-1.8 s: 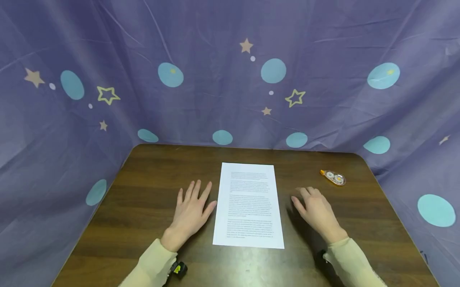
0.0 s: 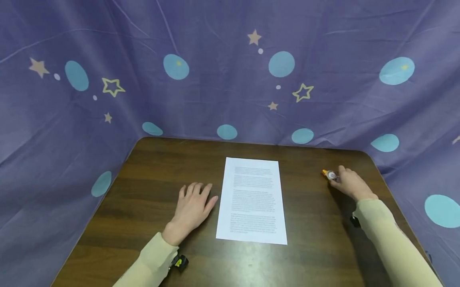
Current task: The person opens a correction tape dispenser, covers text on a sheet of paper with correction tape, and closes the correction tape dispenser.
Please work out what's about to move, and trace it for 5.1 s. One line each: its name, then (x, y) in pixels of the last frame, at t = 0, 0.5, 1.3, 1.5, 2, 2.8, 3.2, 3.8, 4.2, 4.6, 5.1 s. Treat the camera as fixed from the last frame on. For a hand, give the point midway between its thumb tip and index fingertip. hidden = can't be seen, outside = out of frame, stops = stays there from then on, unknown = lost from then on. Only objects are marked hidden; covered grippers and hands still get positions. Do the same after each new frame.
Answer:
orange and clear correction tape dispenser: (332, 175) (318, 179) (287, 187) (280, 191) (269, 198) (265, 198) (265, 197) (264, 197) (266, 201) (269, 189) (261, 169)
right hand: (330, 180) (314, 182) (284, 193) (277, 197) (268, 202) (263, 202) (262, 200) (259, 199) (259, 205) (262, 192) (255, 172)

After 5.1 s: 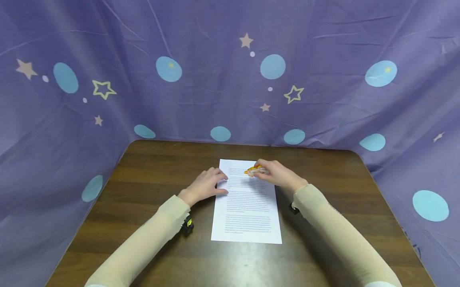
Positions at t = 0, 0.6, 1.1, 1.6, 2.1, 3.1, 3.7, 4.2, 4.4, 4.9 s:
orange and clear correction tape dispenser: (254, 170) (241, 164) (235, 164) (233, 164) (233, 165) (240, 165) (246, 165) (250, 165) (253, 166) (259, 165)
right hand: (249, 172) (235, 167) (228, 167) (228, 166) (228, 166) (235, 168) (241, 169) (246, 170) (247, 169) (254, 169)

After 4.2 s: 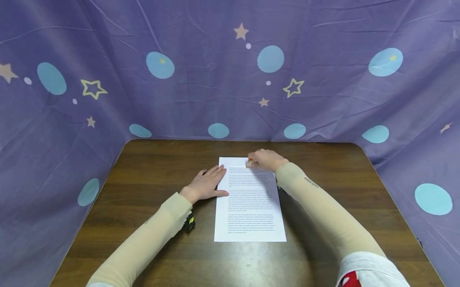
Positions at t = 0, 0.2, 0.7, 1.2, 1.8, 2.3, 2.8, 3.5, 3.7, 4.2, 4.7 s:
orange and clear correction tape dispenser: (250, 163) (252, 163) (259, 162) (265, 162) (270, 163) (271, 163) (264, 160) (240, 164) (236, 164) (233, 164) (232, 164)
right hand: (245, 167) (247, 167) (254, 166) (259, 166) (264, 166) (267, 166) (259, 163) (234, 167) (230, 167) stops

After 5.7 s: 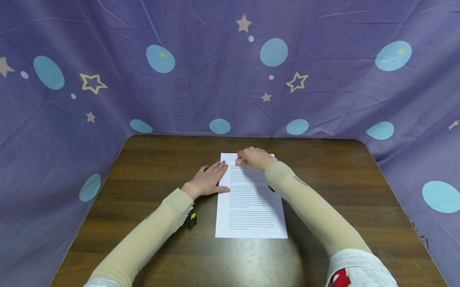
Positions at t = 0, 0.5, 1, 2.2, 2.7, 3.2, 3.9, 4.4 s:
orange and clear correction tape dispenser: (239, 160) (243, 160) (246, 160) (254, 161) (258, 161) (263, 161) (269, 161) (271, 161)
right hand: (235, 164) (239, 163) (241, 164) (249, 164) (252, 164) (257, 165) (262, 164) (266, 164)

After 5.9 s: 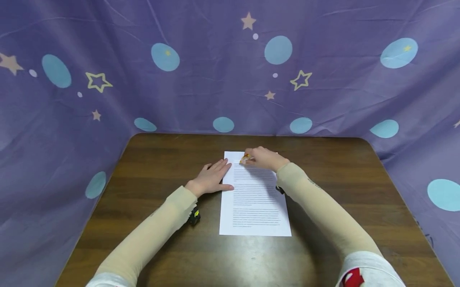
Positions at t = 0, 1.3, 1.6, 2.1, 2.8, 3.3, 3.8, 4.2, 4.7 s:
right hand: (240, 162) (233, 162) (235, 162) (236, 163) (231, 163) (236, 162) (240, 163) (244, 163) (249, 164)

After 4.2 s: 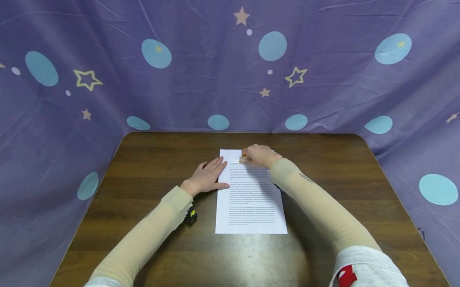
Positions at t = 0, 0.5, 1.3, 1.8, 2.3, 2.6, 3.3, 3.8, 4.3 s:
orange and clear correction tape dispenser: (244, 159) (250, 159) (258, 159) (264, 159) (270, 158) (274, 158) (270, 156) (249, 161) (250, 161)
right hand: (240, 161) (245, 162) (255, 161) (259, 162) (266, 161) (268, 162) (264, 158) (243, 164) (243, 165)

